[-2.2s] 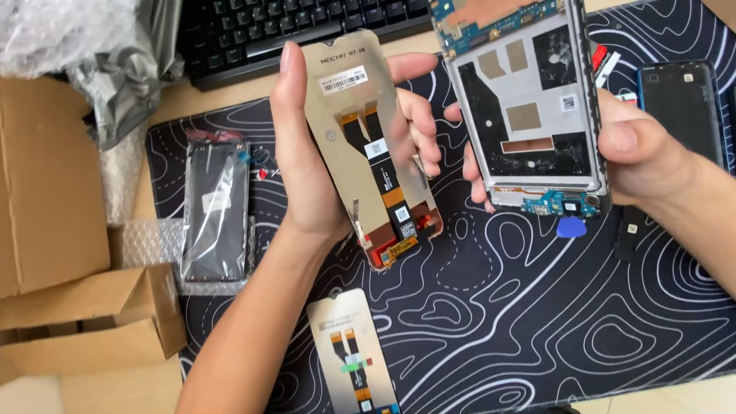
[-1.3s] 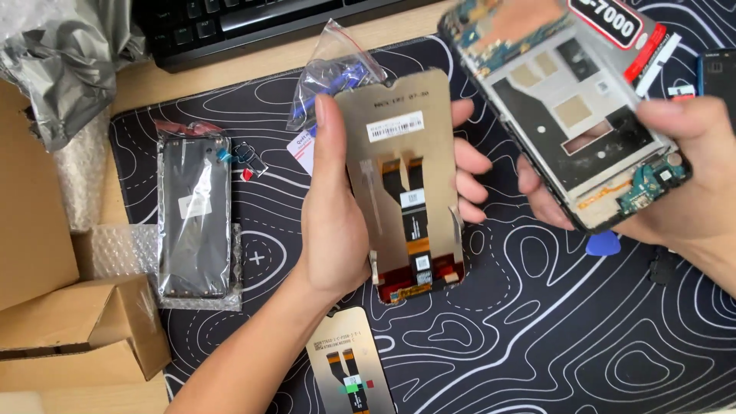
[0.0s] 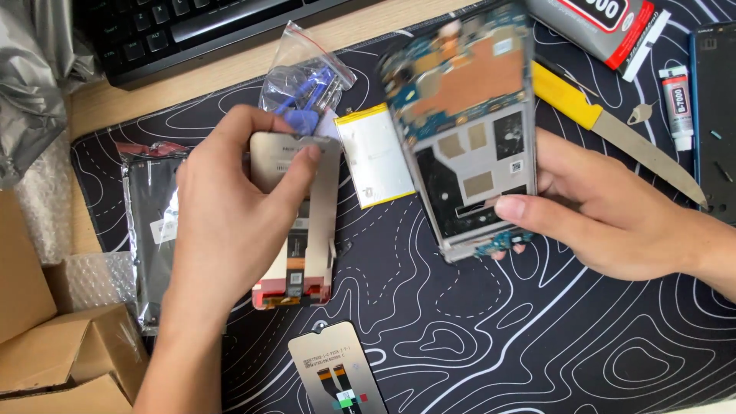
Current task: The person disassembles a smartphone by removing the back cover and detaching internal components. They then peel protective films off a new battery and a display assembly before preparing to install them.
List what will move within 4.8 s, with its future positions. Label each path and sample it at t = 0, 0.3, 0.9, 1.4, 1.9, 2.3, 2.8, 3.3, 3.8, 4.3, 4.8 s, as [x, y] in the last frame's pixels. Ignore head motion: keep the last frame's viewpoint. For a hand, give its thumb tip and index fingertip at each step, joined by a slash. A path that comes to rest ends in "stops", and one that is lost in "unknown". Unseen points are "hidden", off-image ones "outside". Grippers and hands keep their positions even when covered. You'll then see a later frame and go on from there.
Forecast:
phone display assembly with barcode label and flex cable: [296, 219] [302, 242] stops
phone midframe with circuit boards: [462, 136] [454, 220] [479, 260] [493, 260] [498, 263] [500, 268] [480, 282] [473, 291] [471, 299] [470, 299] [470, 284]
left hand: [315, 152]/[296, 148] [319, 220]/[302, 136] [455, 260]/[424, 291] [477, 274]/[484, 259] [490, 276]/[495, 274] [493, 283]/[490, 269] [466, 304]/[461, 295] [453, 320]/[455, 314] [455, 330]/[459, 323] [455, 327]/[458, 324] [449, 306]/[453, 311]
right hand: [504, 207]/[456, 174] [511, 221]/[540, 245] [512, 241]/[539, 256] [526, 232]/[529, 250] [538, 223]/[503, 235] [549, 222]/[512, 235] [509, 248]/[490, 249] [496, 252]/[480, 252] [507, 264]/[478, 258] [491, 260]/[475, 257] [503, 248]/[459, 238]

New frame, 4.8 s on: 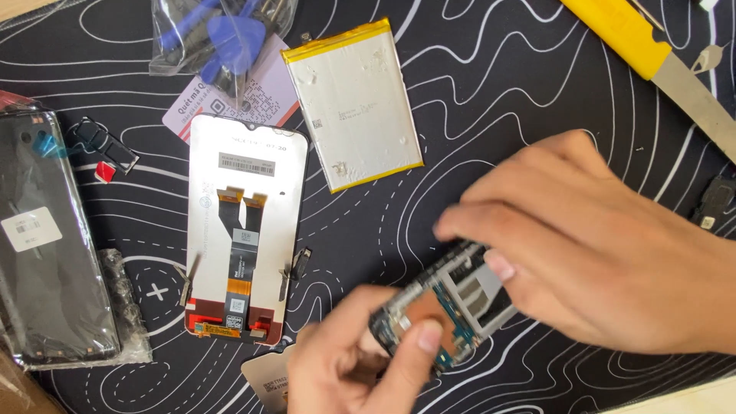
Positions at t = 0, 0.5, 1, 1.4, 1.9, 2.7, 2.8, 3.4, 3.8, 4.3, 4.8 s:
phone midframe with circuit boards: [466, 293] [470, 300] [473, 302] [476, 305] [481, 307] [486, 314] [484, 314] [471, 298] [472, 292] [472, 295] [475, 298]
left hand: [439, 324]/[443, 325] [446, 336]/[451, 335] [446, 346]/[448, 327] [448, 341]/[449, 331] [450, 335]/[455, 335] [449, 334]/[452, 329] [443, 331]/[446, 326] [437, 320]/[435, 320] [437, 323]/[431, 320] [437, 320]/[440, 315] [439, 322]/[441, 315]
right hand: [507, 244]/[451, 234] [500, 277]/[487, 264] [527, 270]/[483, 271] [508, 273]/[480, 265] [509, 282]/[478, 254] [510, 291]/[492, 265] [518, 291]/[482, 260] [508, 273]/[486, 268] [504, 270]/[495, 268] [529, 274]/[487, 261] [522, 270]/[496, 255]

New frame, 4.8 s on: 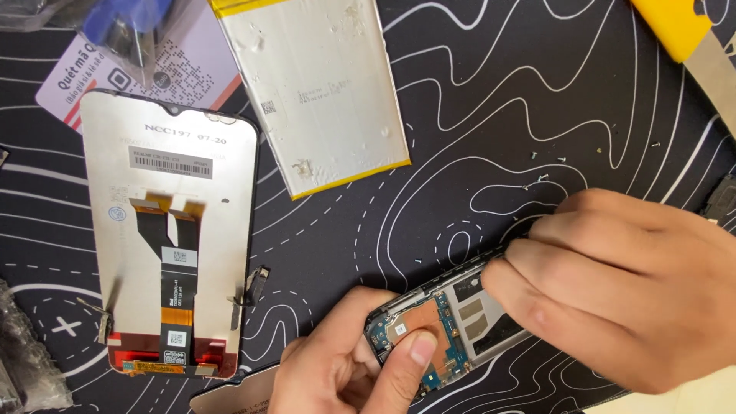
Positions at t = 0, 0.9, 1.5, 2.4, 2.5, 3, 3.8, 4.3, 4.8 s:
phone midframe with circuit boards: [469, 313] [475, 313] [482, 285] [470, 295] [472, 296] [527, 291] [514, 292] [500, 292] [488, 290]
left hand: [426, 334]/[427, 323] [428, 326]/[418, 313] [414, 315]/[413, 299] [393, 335]/[390, 323] [393, 337]/[391, 327] [472, 401]/[487, 354] [476, 379]/[438, 281] [484, 362]/[435, 277] [461, 350]/[427, 278]
right hand: [533, 296]/[497, 269] [514, 286]/[492, 256] [727, 188]/[726, 196] [593, 263]/[610, 298] [616, 262]/[626, 301] [626, 198]/[623, 172] [625, 244]/[581, 224] [596, 277]/[540, 247] [521, 272]/[470, 273]

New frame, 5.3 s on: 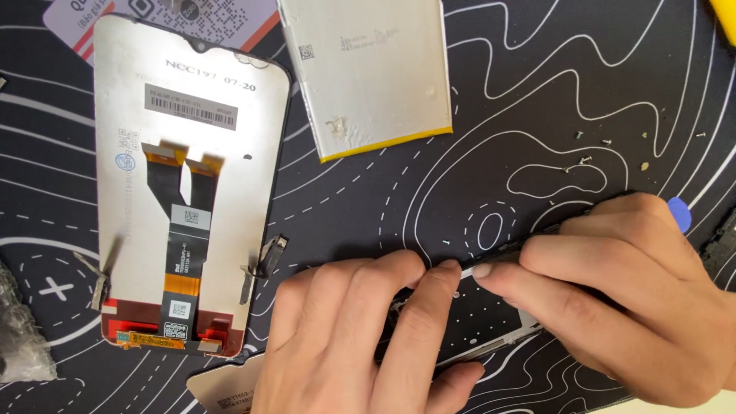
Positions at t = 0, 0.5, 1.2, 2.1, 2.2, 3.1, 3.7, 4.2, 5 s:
phone midframe with circuit boards: [495, 299] [491, 291] [492, 289] [532, 272] [528, 270] [513, 269] [518, 270] [521, 277] [506, 282]
left hand: [473, 337]/[445, 266] [441, 350]/[447, 259] [457, 342]/[448, 234] [506, 361]/[435, 229] [466, 331]/[430, 227] [468, 310]/[446, 222] [478, 336]/[449, 229] [479, 334]/[460, 225] [478, 339]/[463, 231]
right hand: [525, 281]/[486, 266] [526, 304]/[467, 289] [547, 318]/[467, 280] [555, 347]/[467, 273] [554, 333]/[475, 270] [533, 276]/[493, 269] [538, 253]/[510, 278] [548, 268]/[501, 255] [519, 257]/[506, 249]

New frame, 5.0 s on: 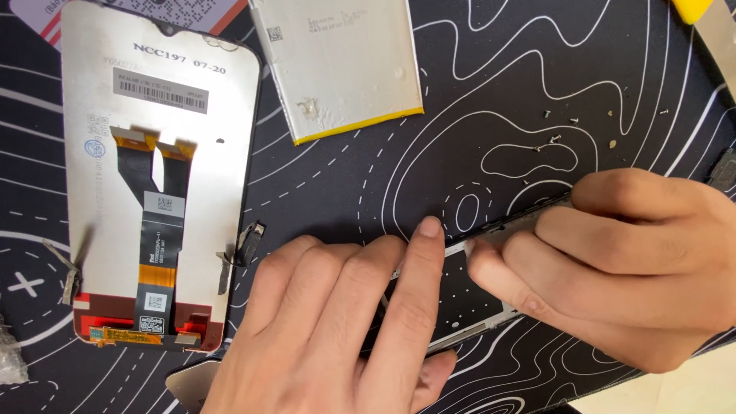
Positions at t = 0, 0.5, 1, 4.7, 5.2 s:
phone midframe with circuit boards: [477, 276] [476, 277] [485, 268] [493, 274] [488, 272]
left hand: [449, 333]/[432, 227] [428, 322]/[433, 226] [455, 346]/[432, 221] [464, 333]/[423, 254] [468, 327]/[422, 249]
right hand: [491, 251]/[479, 244] [495, 234]/[478, 253] [517, 252]/[471, 248] [519, 271]/[485, 247] unknown

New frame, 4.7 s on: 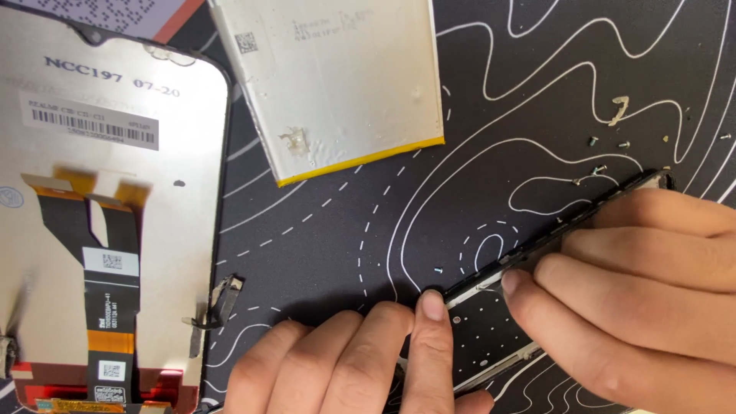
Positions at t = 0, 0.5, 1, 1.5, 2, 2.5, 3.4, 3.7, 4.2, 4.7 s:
phone midframe with circuit boards: [506, 310] [502, 311] [513, 305] [536, 321] stops
small metal SIM ejector pin: hidden hidden hidden [524, 227] [511, 208] hidden hidden [497, 284] stops
left hand: [484, 406]/[436, 302] [489, 401]/[435, 298] outside/[438, 312] [503, 316]/[469, 352] [487, 357]/[463, 373] [473, 379]/outside [499, 407]/outside [372, 410]/outside [451, 331]/[420, 399] [387, 371]/outside

